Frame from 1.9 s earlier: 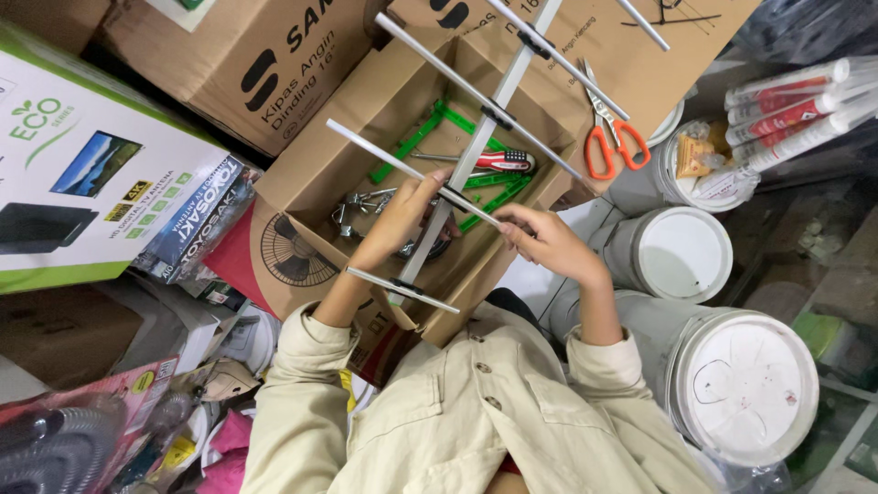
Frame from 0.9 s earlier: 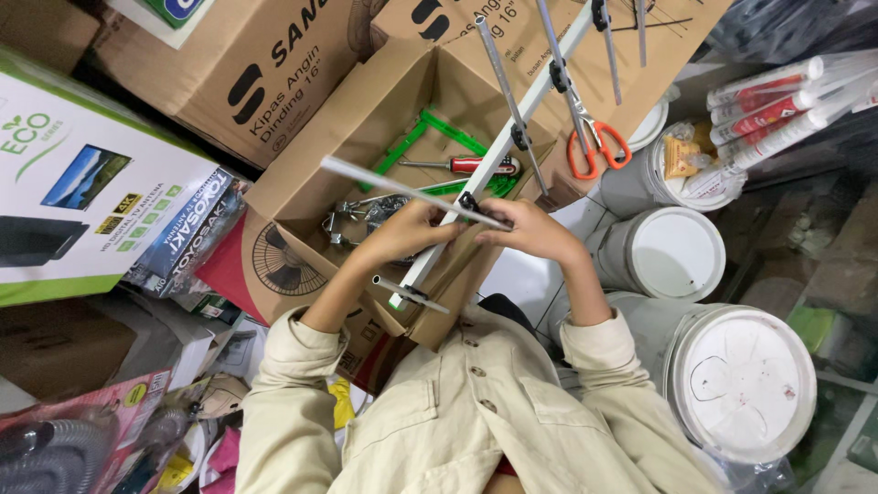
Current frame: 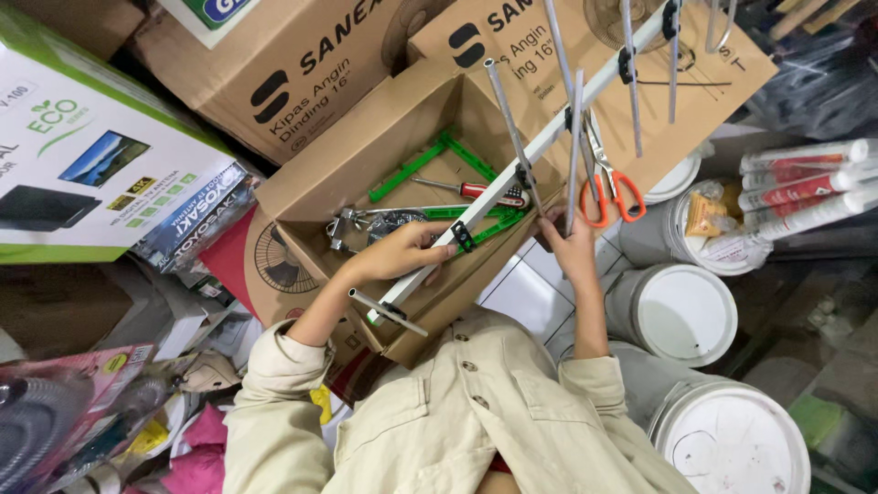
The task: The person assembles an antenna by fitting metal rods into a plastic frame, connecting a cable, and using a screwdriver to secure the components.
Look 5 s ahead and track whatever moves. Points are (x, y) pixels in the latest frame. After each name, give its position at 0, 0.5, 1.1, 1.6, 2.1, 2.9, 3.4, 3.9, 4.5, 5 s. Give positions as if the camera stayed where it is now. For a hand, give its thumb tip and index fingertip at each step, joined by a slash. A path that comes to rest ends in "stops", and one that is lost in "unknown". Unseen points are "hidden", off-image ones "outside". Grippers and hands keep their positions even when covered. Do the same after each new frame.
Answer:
aluminium antenna frame with black clips: (547, 137) (532, 111) (524, 101) (524, 102) (523, 97) (510, 105) (540, 109) (566, 116) stops
thin aluminium rod: (575, 154) (579, 149) (648, 184) (611, 235) (654, 232) (633, 162) (725, 183) (724, 184) (603, 156) (593, 158)
thin aluminium rod: (523, 159) (496, 134) (494, 129) (496, 132) (497, 130) (485, 137) (509, 140) (535, 140) stops
left hand: (455, 252)/(474, 231) (444, 247)/(454, 241) (450, 243)/(453, 232) (446, 242)/(449, 237) (451, 232)/(458, 214) (441, 245)/(449, 191) (456, 249)/(473, 190) (470, 225)/(488, 195) (468, 193)/(494, 194) (469, 198)/(494, 192)
right hand: (543, 221)/(551, 219) (568, 210)/(571, 212) (582, 197)/(586, 198) (582, 201)/(591, 202) (584, 195)/(590, 199) (575, 207)/(564, 193) (592, 216)/(587, 206) (608, 218)/(606, 209) (595, 214)/(593, 201) (591, 215)/(593, 198)

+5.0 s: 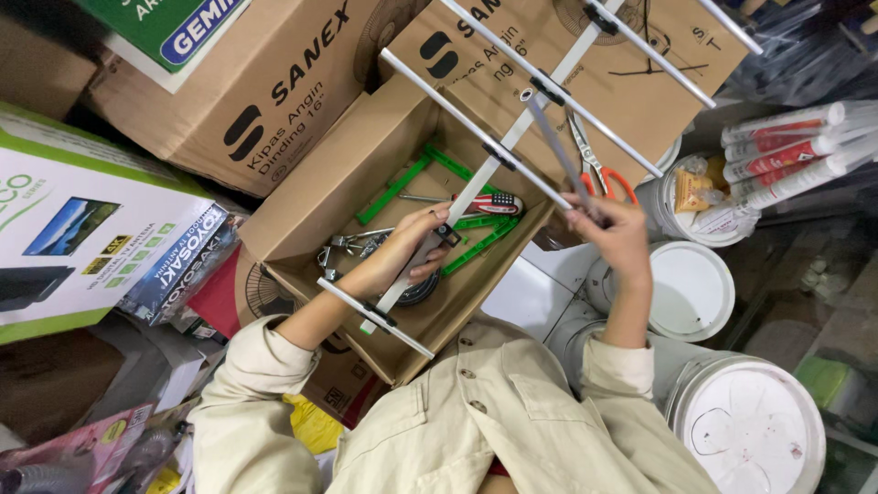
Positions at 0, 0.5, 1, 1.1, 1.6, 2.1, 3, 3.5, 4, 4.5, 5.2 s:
aluminium antenna frame with black clips: (523, 123) (526, 124) (528, 122) (527, 121) (518, 130) (510, 131) stops
thin aluminium rod: (565, 161) (545, 144) (462, 139) (479, 124) (569, 105) (546, 123) (654, 56) (645, 56) (584, 177) (613, 134) (503, 198)
thin aluminium rod: (495, 150) (495, 148) (496, 149) (497, 148) (486, 153) (473, 160) (467, 160) (465, 160) (464, 159) (466, 162) (470, 155)
left hand: (443, 214)/(469, 205) (431, 209)/(467, 208) (431, 209)/(467, 215) (429, 209)/(463, 211) (421, 216)/(453, 212) (405, 220)/(438, 216) stops
right hand: (570, 216)/(571, 199) (577, 208)/(587, 194) (520, 184)/(516, 150) (535, 175)/(538, 139) (611, 161)/(622, 157) (601, 167)/(605, 158) (664, 117)/(673, 108) (661, 119)/(672, 105) (605, 213)/(623, 185) (624, 193)/(632, 181) (541, 234)/(548, 215)

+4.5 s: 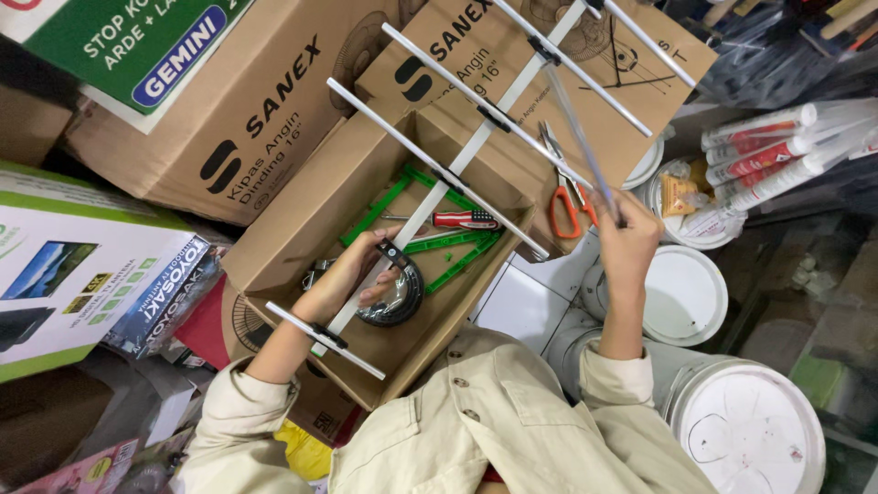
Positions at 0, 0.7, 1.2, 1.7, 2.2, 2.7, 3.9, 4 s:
aluminium antenna frame with black clips: (473, 147) (478, 146) (479, 144) (480, 143) (492, 142) stops
thin aluminium rod: (583, 140) (482, 208) (484, 207) (530, 203) (392, 232) (375, 241) (407, 245) (428, 190)
thin aluminium rod: (443, 174) (446, 168) (449, 167) (452, 167) (466, 166) stops
left hand: (382, 235)/(414, 227) (386, 234)/(417, 228) (388, 230)/(422, 236) (381, 222)/(430, 226) (397, 217)/(437, 256) (421, 222)/(433, 261) (401, 211)/(454, 254) (396, 216)/(452, 236)
right hand: (597, 196)/(604, 184) (521, 240)/(526, 222) (526, 239)/(531, 220) (530, 237)/(543, 216) (426, 264)/(432, 243) (435, 261)/(435, 240) (444, 266)/(445, 245) (468, 258)/(470, 233)

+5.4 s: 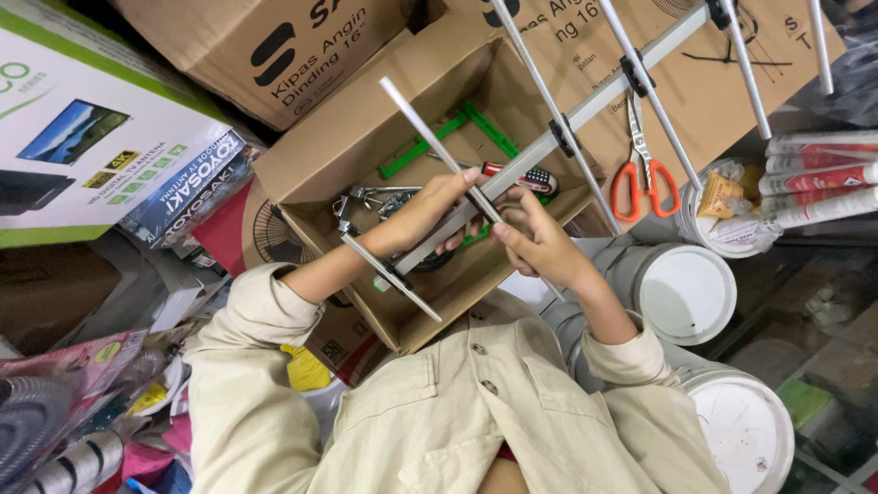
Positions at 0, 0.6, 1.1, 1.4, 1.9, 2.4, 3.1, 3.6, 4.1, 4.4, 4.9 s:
aluminium antenna frame with black clips: (598, 102) (597, 101) (598, 109) (596, 110) (597, 111) (591, 106) (593, 109) (591, 110) (595, 111) (575, 99) (561, 100)
thin aluminium rod: (473, 191) (472, 195) (476, 203) (476, 203) (475, 207) (472, 205) (471, 208) (472, 207) (472, 209) (462, 203) (451, 205)
thin aluminium rod: (560, 121) (558, 123) (559, 131) (557, 132) (557, 134) (551, 130) (552, 132) (552, 133) (554, 134) (535, 123) (524, 127)
left hand: (470, 170)/(501, 192) (475, 170)/(505, 176) (479, 179)/(510, 179) (478, 178)/(509, 179) (479, 182)/(510, 188) (474, 181)/(506, 182) (478, 187)/(499, 182) (468, 184)/(493, 187) (469, 180)/(497, 183) (450, 162)/(477, 180) (436, 165)/(458, 185)
right hand: (500, 227)/(496, 200) (498, 224)/(482, 184) (495, 231)/(480, 187) (494, 229)/(485, 189) (491, 233)/(483, 192) (487, 233)/(481, 191) (481, 230)/(474, 203) (483, 222)/(473, 187) (490, 222)/(471, 188) (549, 230)/(539, 205) (572, 205)/(561, 200)

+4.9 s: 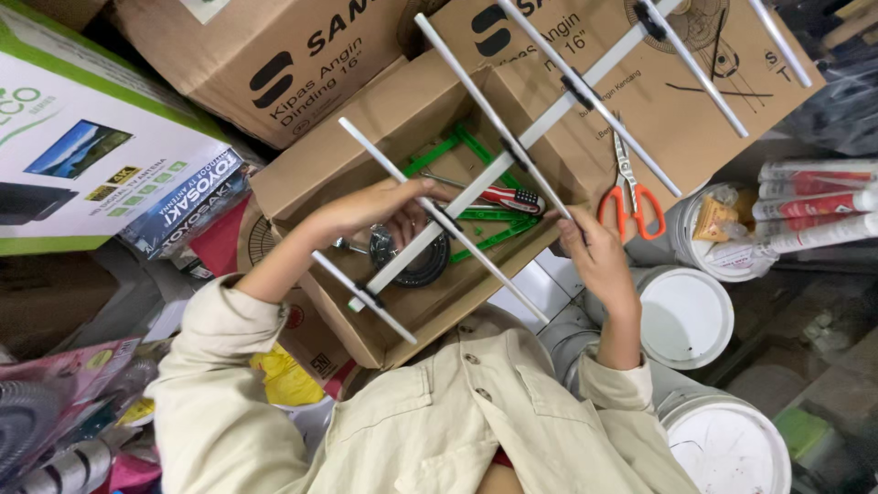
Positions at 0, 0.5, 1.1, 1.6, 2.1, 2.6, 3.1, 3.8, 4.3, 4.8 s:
aluminium antenna frame with black clips: (547, 121) (511, 140) (507, 145) (492, 163) (504, 169) (506, 175) (505, 177) (526, 194) (558, 172) (517, 163)
thin aluminium rod: (443, 220) (409, 242) (407, 246) (391, 261) (405, 269) (404, 279) (408, 284) (425, 297) (424, 242) (393, 242)
thin aluminium rod: (513, 145) (474, 166) (470, 170) (453, 187) (465, 194) (467, 203) (467, 205) (493, 224) (513, 184) (475, 182)
left hand: (429, 182)/(450, 201) (389, 202)/(408, 227) (388, 208)/(407, 232) (457, 208)/(433, 207) (478, 222)/(475, 231) (479, 191)/(489, 224) (474, 233)/(470, 222) (490, 242)/(491, 223) (517, 220)/(516, 219) (476, 213)/(479, 203)
right hand: (560, 220)/(550, 215) (536, 239)/(540, 232) (532, 243)/(535, 239) (516, 260)/(519, 255) (494, 229)/(488, 242) (490, 243)/(500, 248) (503, 230)/(515, 256) (520, 241)/(528, 267) (537, 220)/(547, 253) (497, 218)/(501, 243)

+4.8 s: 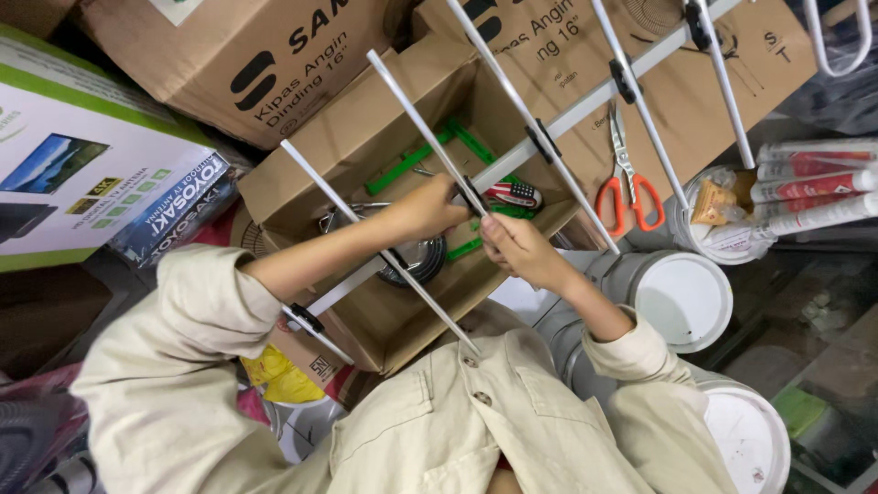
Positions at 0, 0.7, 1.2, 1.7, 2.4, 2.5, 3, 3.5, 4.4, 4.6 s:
aluminium antenna frame with black clips: (508, 163) (521, 150) (528, 151) (518, 168) (507, 157) (509, 161) (491, 132) (503, 151) (504, 163) (506, 165)
thin aluminium rod: (465, 185) (462, 183) (464, 168) (545, 175) (550, 226) (550, 226) (560, 250) (566, 208) (561, 197) (561, 197)
left hand: (468, 215)/(471, 204) (477, 208)/(474, 178) (484, 215)/(475, 214) (478, 213)/(474, 210) (476, 218)/(484, 195) (478, 221)/(482, 199) (474, 184)/(468, 189) (484, 209)/(479, 204) (480, 221)/(478, 191) (482, 222)/(475, 195)
right hand: (489, 222)/(494, 246) (441, 140)/(431, 132) (448, 129)/(446, 158) (567, 160)/(535, 189) (543, 218)/(550, 214) (539, 222)/(546, 218) (554, 249)/(562, 242) (573, 192)/(592, 202) (508, 203)/(507, 176) (504, 207)/(498, 181)

